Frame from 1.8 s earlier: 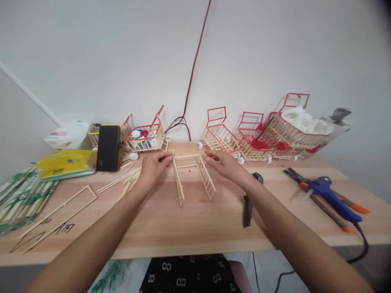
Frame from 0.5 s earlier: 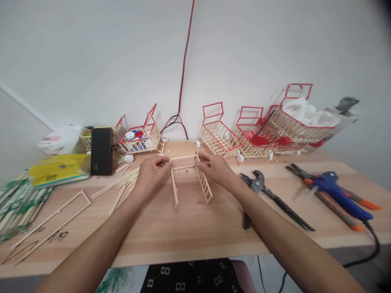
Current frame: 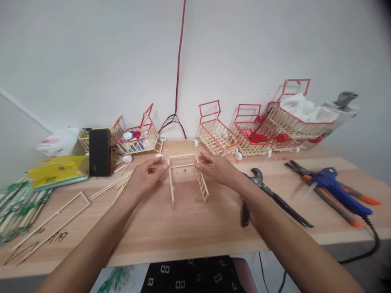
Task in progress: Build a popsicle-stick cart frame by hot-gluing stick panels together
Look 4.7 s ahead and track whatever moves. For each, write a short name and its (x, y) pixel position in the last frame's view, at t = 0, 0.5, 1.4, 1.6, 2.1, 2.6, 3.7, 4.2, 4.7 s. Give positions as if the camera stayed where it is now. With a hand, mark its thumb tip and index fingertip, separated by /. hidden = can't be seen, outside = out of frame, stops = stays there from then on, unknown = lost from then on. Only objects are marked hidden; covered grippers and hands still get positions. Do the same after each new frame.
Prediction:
short wooden stick: hidden hidden hidden hidden hidden (195, 236) (203, 221) (205, 224) (207, 234)
blue hot glue gun: (331, 182) (331, 182) (331, 182) (331, 182) (331, 182) (331, 182) (331, 182) (330, 181) outside
left hand: (169, 165)/(164, 159) (161, 190)/(171, 180) (120, 204)/(123, 196) (107, 209)/(106, 212) (91, 214)/(96, 216) (184, 246)/(189, 247) (204, 227)/(206, 227) (204, 230)/(208, 232) (210, 240)/(211, 241)
right hand: (195, 164)/(198, 163) (210, 185)/(205, 164) (213, 203)/(214, 179) (220, 213)/(218, 190) (221, 224)/(216, 203) (216, 242)/(205, 232) (368, 206)/(363, 198) (330, 187)/(339, 187) outside/(383, 213)

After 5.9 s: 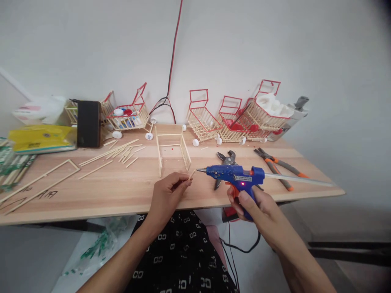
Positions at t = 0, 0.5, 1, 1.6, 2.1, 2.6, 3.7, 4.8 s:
right hand: (237, 191)/(234, 200) (235, 191)/(232, 202) (236, 193)/(231, 201) (235, 193)/(233, 202) (234, 192)/(232, 202) (234, 192)/(231, 200) (235, 196)/(235, 207) (237, 194)/(234, 192)

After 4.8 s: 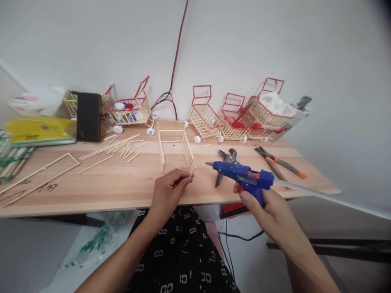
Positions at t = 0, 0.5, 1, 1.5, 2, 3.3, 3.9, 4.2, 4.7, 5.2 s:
short wooden stick: (192, 173) (192, 173) (193, 174) (193, 175) (188, 176) (174, 170) (168, 170) stops
blue hot glue gun: (244, 176) (293, 161) (287, 165) stops
left hand: (190, 178)/(193, 179) (191, 179)/(194, 179) (193, 179)/(195, 179) (194, 177)/(197, 179) (190, 177)/(192, 177) (163, 166)/(167, 159) (159, 164)/(164, 157) stops
right hand: (241, 191)/(237, 189) (288, 170)/(295, 161) (290, 172)/(294, 167) (214, 181)/(208, 176) (191, 181)/(193, 176) (186, 174)/(183, 176) (177, 170)/(173, 173) (182, 172)/(179, 174) stops

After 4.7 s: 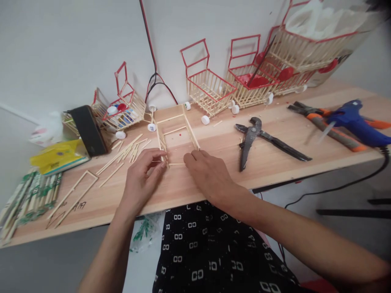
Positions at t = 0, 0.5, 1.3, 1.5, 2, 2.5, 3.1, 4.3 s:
right hand: (194, 163)/(189, 166) (193, 162)/(188, 165) (191, 161)/(187, 165) (191, 161)/(187, 164) (189, 161)/(186, 164) (187, 161)/(186, 164) (185, 162)/(183, 165) (181, 161)/(181, 163)

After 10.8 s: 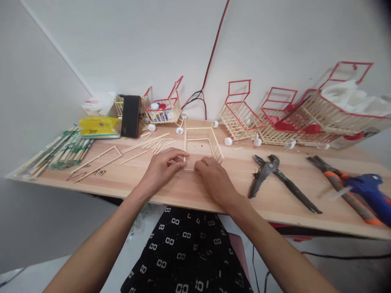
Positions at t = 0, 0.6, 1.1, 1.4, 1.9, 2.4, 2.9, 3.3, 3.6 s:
right hand: (200, 170)/(197, 174) (197, 169)/(194, 173) (226, 155)/(217, 153) (208, 168)/(200, 165) (200, 170)/(195, 174) (197, 170)/(194, 173) (200, 170)/(198, 173) stops

